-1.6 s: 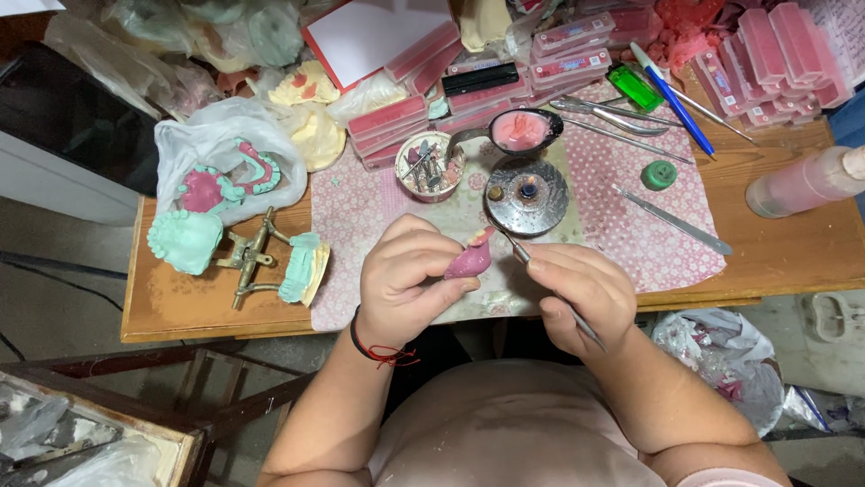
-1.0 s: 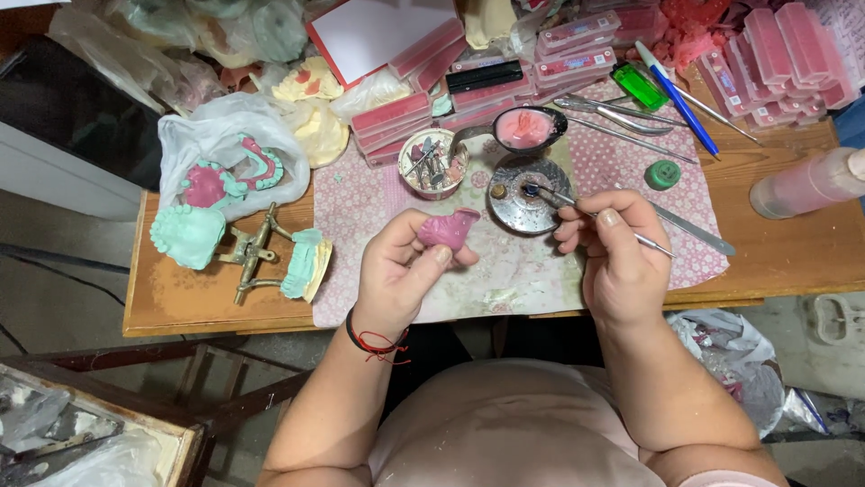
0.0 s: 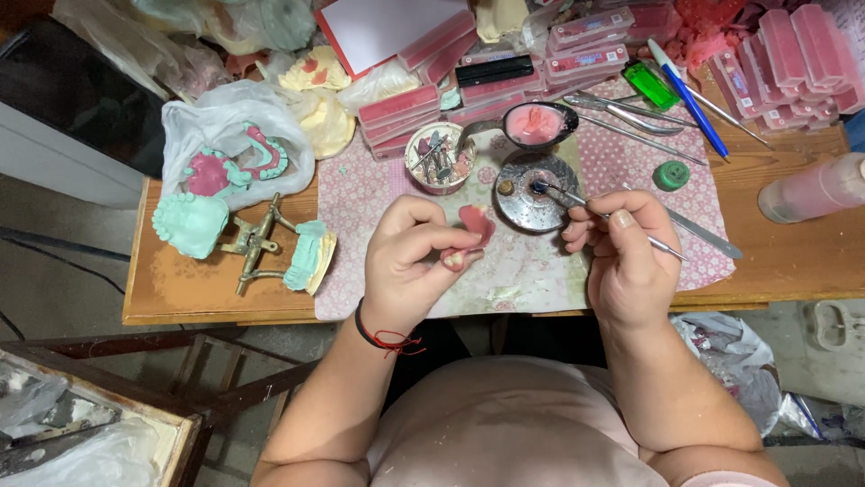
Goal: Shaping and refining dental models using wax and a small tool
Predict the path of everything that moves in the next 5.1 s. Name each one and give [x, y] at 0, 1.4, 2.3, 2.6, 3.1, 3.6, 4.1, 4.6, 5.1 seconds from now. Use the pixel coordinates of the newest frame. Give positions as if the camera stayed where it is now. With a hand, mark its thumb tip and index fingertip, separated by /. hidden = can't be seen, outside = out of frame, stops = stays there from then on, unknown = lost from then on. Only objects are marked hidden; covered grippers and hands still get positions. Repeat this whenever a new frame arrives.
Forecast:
pink wax denture: [470, 235] [469, 246] [471, 245] [470, 245] [469, 244] [466, 240] [466, 226] [475, 232] [485, 245]
metal wax carving tool: [608, 222] [544, 318] [536, 311] [539, 314] [541, 318] [575, 312] [596, 229] [592, 239] [562, 270]
left hand: [475, 246]/[473, 232] [485, 257]/[474, 248] [486, 255]/[476, 248] [485, 256]/[475, 246] [478, 250]/[469, 246] [475, 245]/[467, 249] [465, 247]/[463, 240] [476, 249]/[469, 250] [494, 252]/[484, 256]
right hand: [615, 218]/[595, 209] [554, 340]/[524, 312] [542, 325]/[515, 302] [546, 324]/[519, 299] [549, 340]/[519, 309] [569, 317]/[539, 294] [597, 224]/[582, 212] [587, 243]/[582, 227] [558, 271]/[546, 257]

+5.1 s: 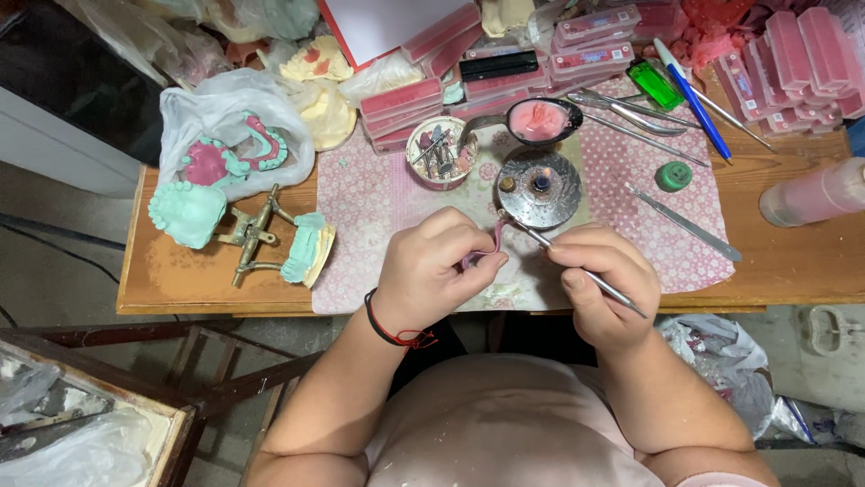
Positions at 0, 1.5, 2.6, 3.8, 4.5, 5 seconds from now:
pink wax denture: [492, 241] [492, 235] [492, 249] [158, 191] [202, 199] [172, 212]
metal wax carving tool: [574, 266] [642, 181] [613, 213] [634, 209] stops
left hand: [501, 248]/[491, 252] [497, 247]/[490, 251] [487, 258]/[477, 264] [149, 199]/[137, 195] [182, 194]/[177, 171] [118, 224]/[121, 176]
right hand: [566, 269]/[553, 254] [636, 180]/[624, 171] [602, 235]/[598, 229] [332, 239]/[331, 206] [303, 277]/[315, 202] [316, 290]/[316, 218]

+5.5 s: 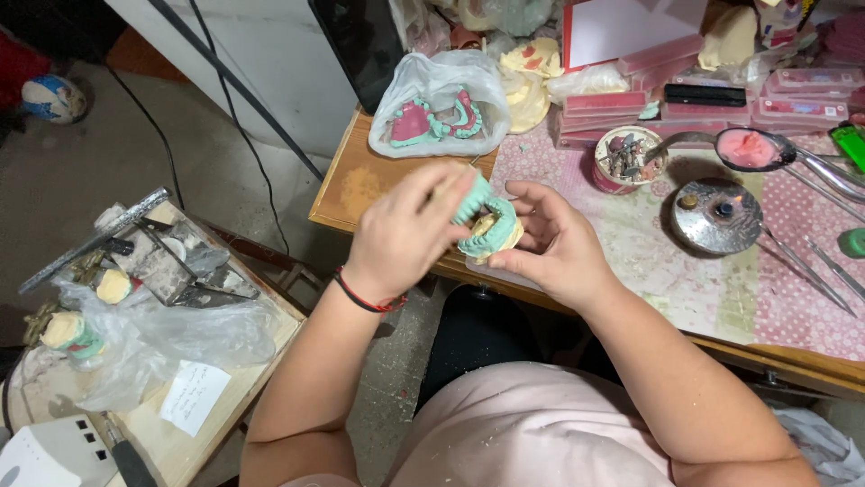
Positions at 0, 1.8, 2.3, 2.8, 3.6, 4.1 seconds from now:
brass articulator with green dental casts: [473, 216] [498, 210] stops
translucent plastic bag: hidden hidden hidden [314, 347] [308, 433] [325, 373]
left hand: [475, 234]/[475, 173] outside outside [295, 369]/[302, 364] [281, 412]/[310, 410] [310, 376]/[312, 366]
right hand: [488, 265]/[509, 187] [621, 238]/[647, 277] [625, 236]/[619, 256] [343, 340]/[332, 285] [347, 414]/[346, 405] [370, 406]/[364, 376]

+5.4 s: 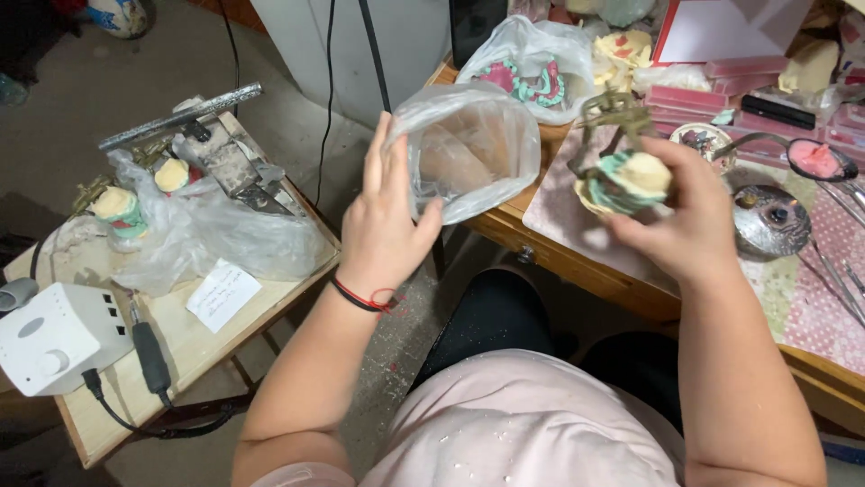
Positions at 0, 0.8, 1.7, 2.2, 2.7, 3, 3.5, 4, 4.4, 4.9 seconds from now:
brass articulator with green dental casts: [623, 165] [504, 158] [501, 170] stops
translucent plastic bag: [462, 149] [490, 153] [528, 167] [547, 173] [547, 173] [547, 169] [540, 158] [526, 167] [509, 171] [506, 162]
white handwritten paper note: [222, 295] [222, 295] [222, 295] [236, 338] [486, 281] [526, 203] [522, 185] [518, 163] [515, 144] [515, 144]
left hand: [435, 203]/[403, 132] [469, 239]/[491, 205] [420, 279]/[401, 237] [227, 377]/[239, 363] [463, 301]/[460, 284] [471, 173]/[502, 135] [466, 172]/[526, 134] [475, 260]/[503, 191] [432, 196]/[417, 205] [428, 156]/[459, 143]
right hand: [605, 223]/[635, 148] [455, 183]/[487, 130] unknown

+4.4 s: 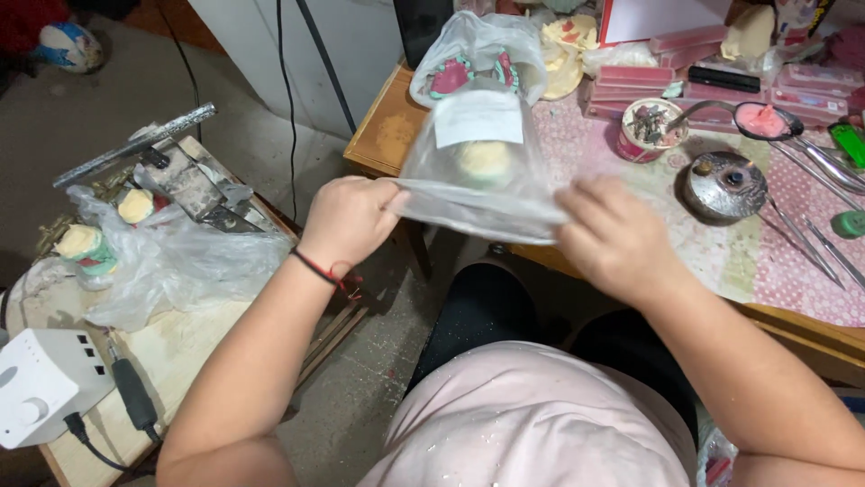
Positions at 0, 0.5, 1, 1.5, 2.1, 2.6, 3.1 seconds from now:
brass articulator with green dental casts: [482, 156] [482, 156] [482, 156] [482, 156] [482, 156] [482, 156] [451, 157]
translucent plastic bag: [480, 165] [476, 156] [474, 163] [471, 170] [468, 172] [458, 158] [465, 149]
white handwritten paper note: [478, 119] [478, 119] [478, 119] [478, 119] hidden hidden [440, 122]
left hand: [402, 197]/[388, 208] [392, 158]/[422, 142] [410, 132]/[405, 136] [405, 146]/[402, 157] [400, 135]/[386, 142] [442, 211]/[430, 220] [398, 131]/[392, 118]
right hand: [554, 227]/[555, 224] [443, 251]/[447, 252] [420, 114]/[417, 112] [418, 133]/[401, 125] [416, 155]/[409, 135] [405, 102]/[407, 109] [478, 116]/[501, 129]

